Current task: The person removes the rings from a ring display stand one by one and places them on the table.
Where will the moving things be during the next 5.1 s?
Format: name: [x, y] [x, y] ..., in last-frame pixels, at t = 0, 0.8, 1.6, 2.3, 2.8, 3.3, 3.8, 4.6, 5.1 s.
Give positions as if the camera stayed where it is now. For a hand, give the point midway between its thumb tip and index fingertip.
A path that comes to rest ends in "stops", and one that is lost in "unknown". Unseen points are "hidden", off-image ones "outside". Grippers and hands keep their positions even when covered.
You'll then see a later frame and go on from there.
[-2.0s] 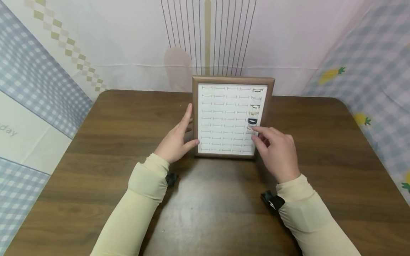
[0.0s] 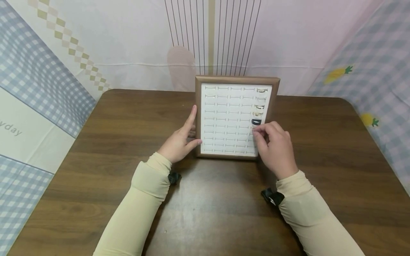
thin rose-gold ring: hidden [254, 131] [256, 131] [264, 131] [270, 131] hidden hidden hidden [275, 147]
right hand: [256, 132] [256, 133] [259, 135] [266, 133] [273, 131] [276, 136] [276, 145] [276, 145] [274, 133]

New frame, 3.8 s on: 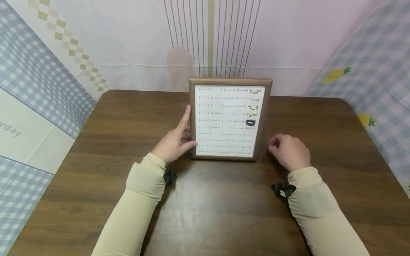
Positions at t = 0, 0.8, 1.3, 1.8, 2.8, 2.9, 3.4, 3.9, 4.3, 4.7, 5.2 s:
right hand: [272, 146] [272, 146] [269, 134] [256, 127] [250, 125] [250, 125] unknown

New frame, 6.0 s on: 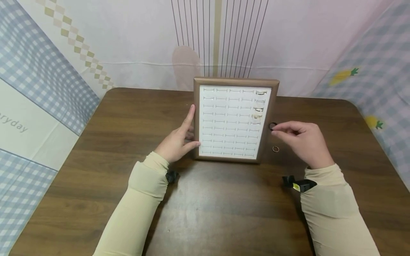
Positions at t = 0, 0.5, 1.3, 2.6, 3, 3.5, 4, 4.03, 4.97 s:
wide black ring: [273, 126] [273, 134] [277, 143] stops
right hand: [274, 132] [275, 138] [280, 145] [280, 137] [275, 127] [257, 120] [254, 120] [254, 120] [260, 124]

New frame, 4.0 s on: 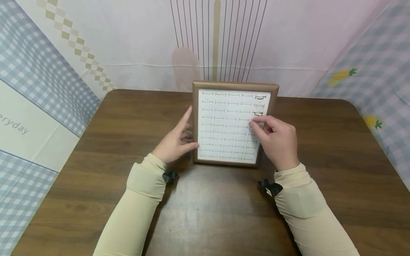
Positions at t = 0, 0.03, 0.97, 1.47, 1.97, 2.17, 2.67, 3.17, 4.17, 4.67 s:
bright gold ring: [253, 121] [253, 121] [255, 123] [257, 123] [264, 123] [274, 121] [280, 126] [279, 132] [279, 142] [280, 142]
right hand: [253, 122] [253, 122] [259, 126] [261, 127] [268, 126] [275, 125] [280, 129] [280, 135] [280, 142] [280, 139]

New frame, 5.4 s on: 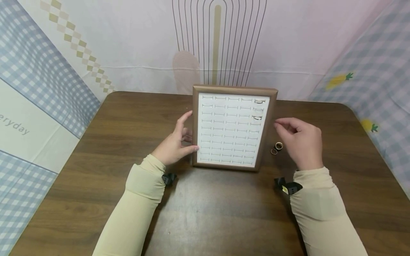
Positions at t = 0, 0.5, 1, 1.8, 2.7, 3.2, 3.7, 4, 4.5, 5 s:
dark gold ring: [257, 118] [257, 118] [257, 119] [258, 119] [264, 118] [279, 116] [283, 119] [281, 122] [279, 127] [279, 131]
right hand: [277, 123] [269, 118] [256, 120] [261, 121] [268, 121] [280, 119] [285, 122] [283, 124] [281, 130] [281, 133]

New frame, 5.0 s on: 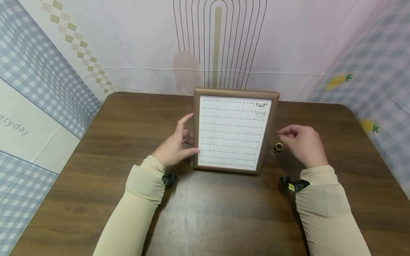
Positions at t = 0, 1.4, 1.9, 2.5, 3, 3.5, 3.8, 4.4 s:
dark gold ring: [279, 133] [277, 147] [279, 155] stops
thin silver ring: [260, 113] [260, 113] [260, 113] [260, 113] [260, 113] [260, 113] [261, 114] [272, 113]
right hand: [281, 135] [279, 145] [280, 138] [275, 117] [266, 114] [266, 114] [266, 114] [277, 113]

